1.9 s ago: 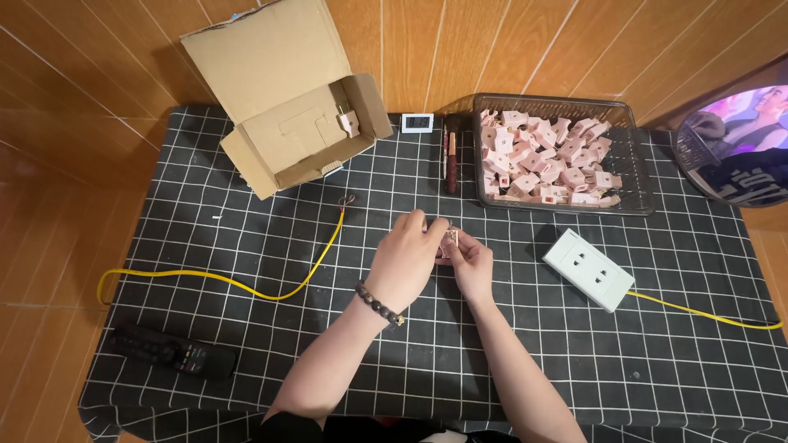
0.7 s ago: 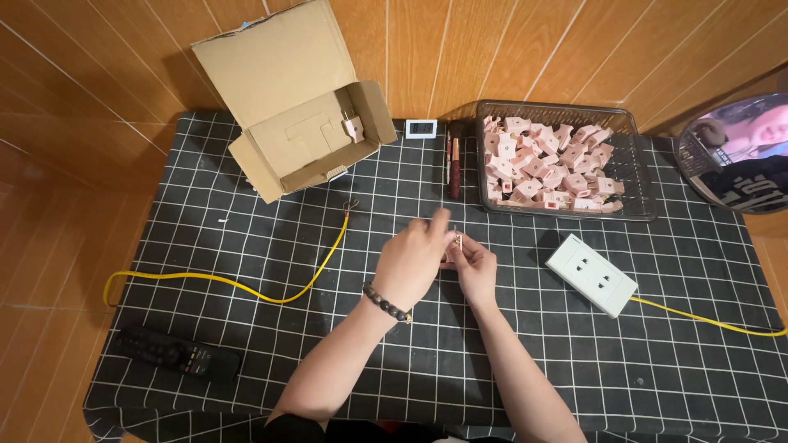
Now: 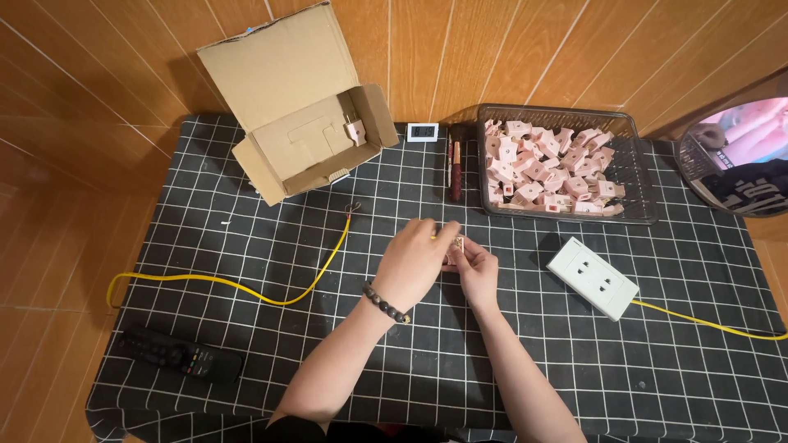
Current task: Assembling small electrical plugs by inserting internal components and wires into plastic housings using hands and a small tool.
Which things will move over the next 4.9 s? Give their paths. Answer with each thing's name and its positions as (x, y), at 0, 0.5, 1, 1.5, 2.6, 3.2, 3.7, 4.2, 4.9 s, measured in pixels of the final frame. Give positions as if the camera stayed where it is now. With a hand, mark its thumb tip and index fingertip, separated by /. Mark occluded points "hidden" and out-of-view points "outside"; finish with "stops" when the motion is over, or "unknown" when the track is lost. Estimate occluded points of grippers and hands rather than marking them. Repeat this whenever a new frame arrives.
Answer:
yellow-handled screwdriver: (435, 237) (421, 247) (415, 252) (425, 269) stops
pink plug: (456, 250) (456, 247) (475, 236) (473, 242) (457, 249) stops
pink plug cover: hidden (429, 263) (429, 263) (438, 253) (458, 262) (467, 259) (467, 253) stops
left hand: (446, 241)/(451, 231) (429, 235)/(433, 227) (403, 239)/(400, 231) (428, 260)/(430, 241) (448, 274)/(447, 250) (457, 273)/(453, 253) (460, 267)/(460, 251) stops
right hand: (452, 245)/(453, 232) (456, 245)/(454, 232) (475, 234)/(473, 221) (475, 239)/(471, 226) (451, 248)/(450, 231) (468, 244)/(455, 230) (467, 247)/(454, 230) (468, 248)/(455, 231) (454, 253)/(452, 232)

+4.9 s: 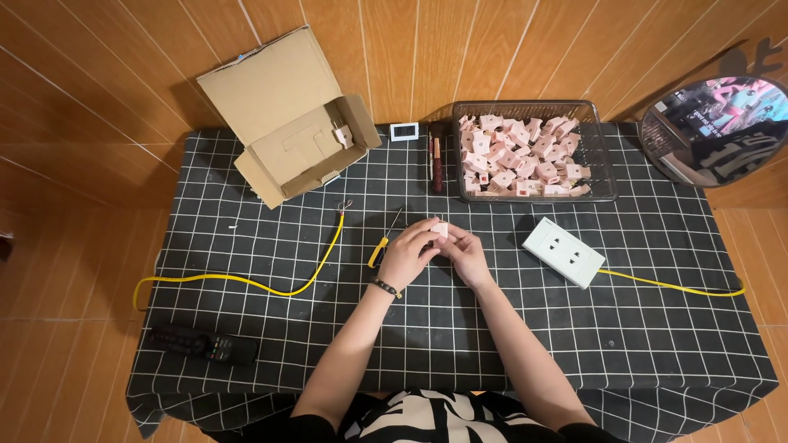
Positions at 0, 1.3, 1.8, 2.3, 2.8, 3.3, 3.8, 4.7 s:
pink plug: (440, 231) (464, 219) (449, 224) (445, 223) (433, 233) (440, 229) (437, 229) (432, 232)
left hand: (438, 249)/(439, 236) (445, 257)/(446, 252) (437, 253)/(439, 247) (437, 247)/(437, 247) (422, 233)/(415, 222) (408, 228)/(406, 225) (409, 228)/(406, 222) (425, 237)/(427, 233)
right hand: (438, 237)/(435, 219) (465, 220)/(456, 216) (447, 226)/(446, 215) (444, 230)/(446, 217) (432, 236)/(431, 224) (438, 232)/(434, 222) (438, 234)/(442, 219) (432, 239)/(448, 218)

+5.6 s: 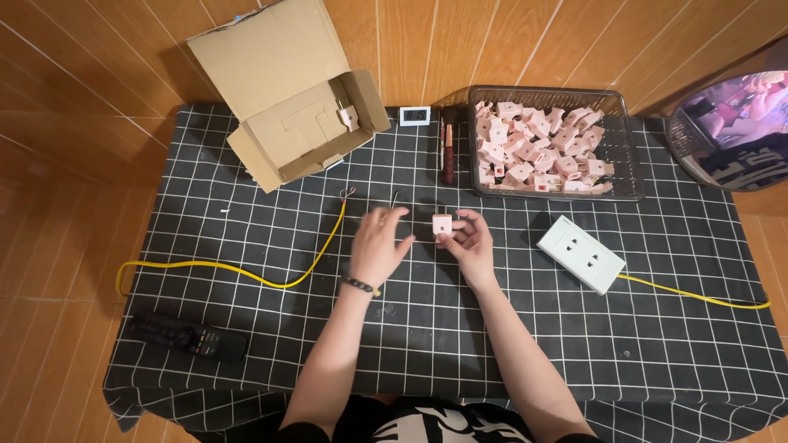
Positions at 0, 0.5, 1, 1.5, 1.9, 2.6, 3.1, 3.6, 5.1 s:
yellow-handled screwdriver: (392, 209) (398, 212) (409, 232) stops
pink plug: (442, 225) (457, 219) (461, 219) (456, 222) stops
left hand: (410, 238)/(406, 210) (402, 217)/(394, 211) (413, 236)/(413, 229) (412, 229)/(403, 242) (417, 237)/(416, 215) (413, 232)/(416, 207) (413, 234)/(420, 215) stops
right hand: (439, 237)/(456, 211) (454, 228)/(471, 208) (456, 227)/(475, 209) (451, 230)/(471, 216) stops

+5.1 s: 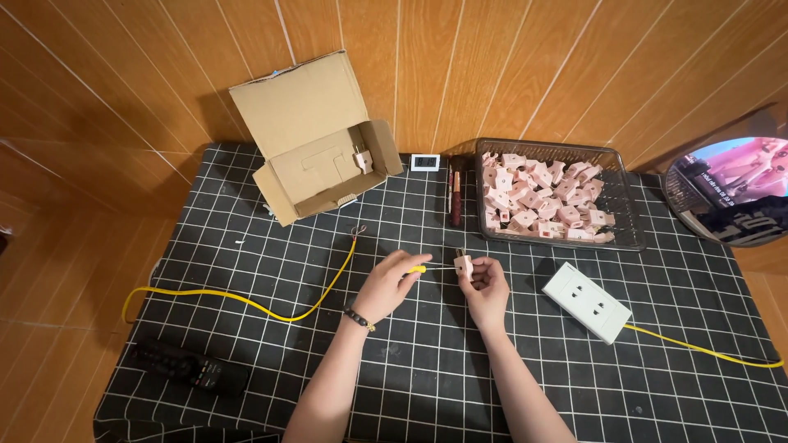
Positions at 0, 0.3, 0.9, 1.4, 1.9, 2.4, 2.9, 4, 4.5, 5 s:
yellow-handled screwdriver: (421, 268) (421, 270) (419, 273) (407, 259) (411, 265) (411, 265) (411, 265) (402, 253) (417, 265) (413, 261)
pink plug: (463, 266) (463, 266) (461, 266) (468, 260) (415, 247) (348, 167) stops
pink plug: hidden hidden hidden hidden hidden hidden hidden (515, 221) (435, 269) (462, 252)
left hand: (418, 273)/(430, 256) (418, 271)/(429, 252) (417, 271)/(422, 250) (404, 264)/(407, 247) (410, 244)/(409, 239) (346, 165)/(343, 161) (402, 250)/(404, 244) (410, 259)/(402, 250) (426, 269)/(421, 255) (416, 265)/(415, 257)
right hand: (460, 273)/(474, 263) (462, 274)/(475, 263) (460, 274)/(472, 263) (466, 270)/(482, 256) (434, 285)/(442, 262) (432, 287)/(432, 275) (433, 283)/(431, 273) (509, 233)/(504, 246) (428, 277)/(421, 269) (472, 255)/(456, 245)

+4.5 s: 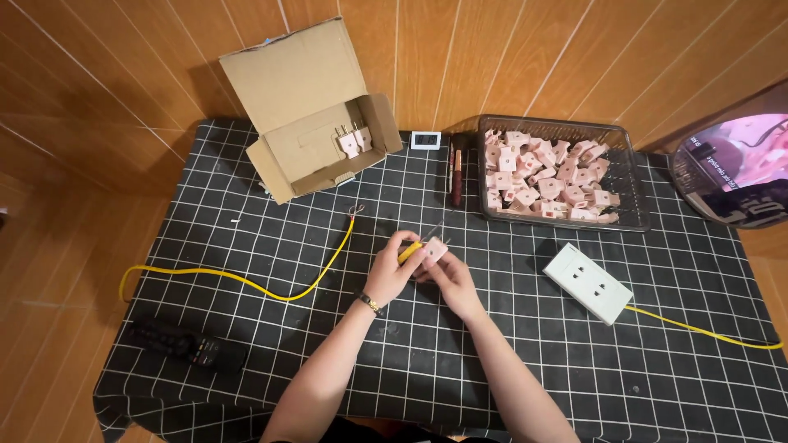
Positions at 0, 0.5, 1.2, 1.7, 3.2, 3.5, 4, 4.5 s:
pink plug: (433, 252) (461, 235) stops
left hand: (424, 252)/(419, 238) (413, 248)/(413, 240) (411, 256)/(420, 243) (408, 258)/(418, 250) (391, 239)/(400, 251) (393, 240)/(400, 241) (400, 244)/(407, 250) (399, 249)/(406, 239)
right hand: (426, 260)/(419, 252) (471, 238)/(454, 228) (475, 238)/(462, 229) (470, 242)/(462, 229) (452, 251)/(460, 231) stops

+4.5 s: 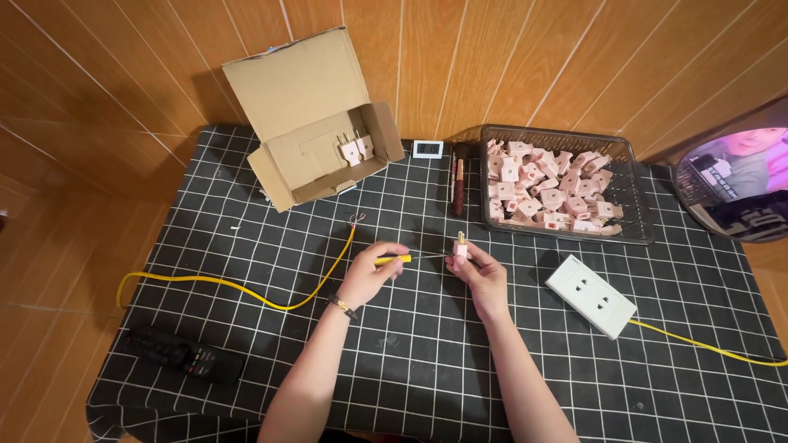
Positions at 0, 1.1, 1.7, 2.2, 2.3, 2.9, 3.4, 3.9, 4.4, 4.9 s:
pink plug: (461, 250) (458, 253) (461, 250) (448, 259) (443, 264) (462, 260) (472, 264) (477, 264) (477, 258) (470, 262)
left hand: (399, 259)/(406, 249) (395, 248)/(402, 261) (389, 249)/(387, 243) (433, 276)/(435, 252) (439, 280)/(441, 252) (420, 287)/(426, 257) (395, 263)/(395, 247) (380, 255)/(392, 240) (410, 266)/(416, 255) (410, 270)/(419, 263)
right hand: (456, 258)/(462, 241) (453, 259)/(460, 241) (454, 260)/(464, 241) (456, 258)/(443, 255) (449, 261)/(436, 257) (465, 259)/(462, 241) (476, 255)/(472, 249) (484, 255)/(491, 250) (482, 253)/(479, 245) (470, 258)/(469, 250)

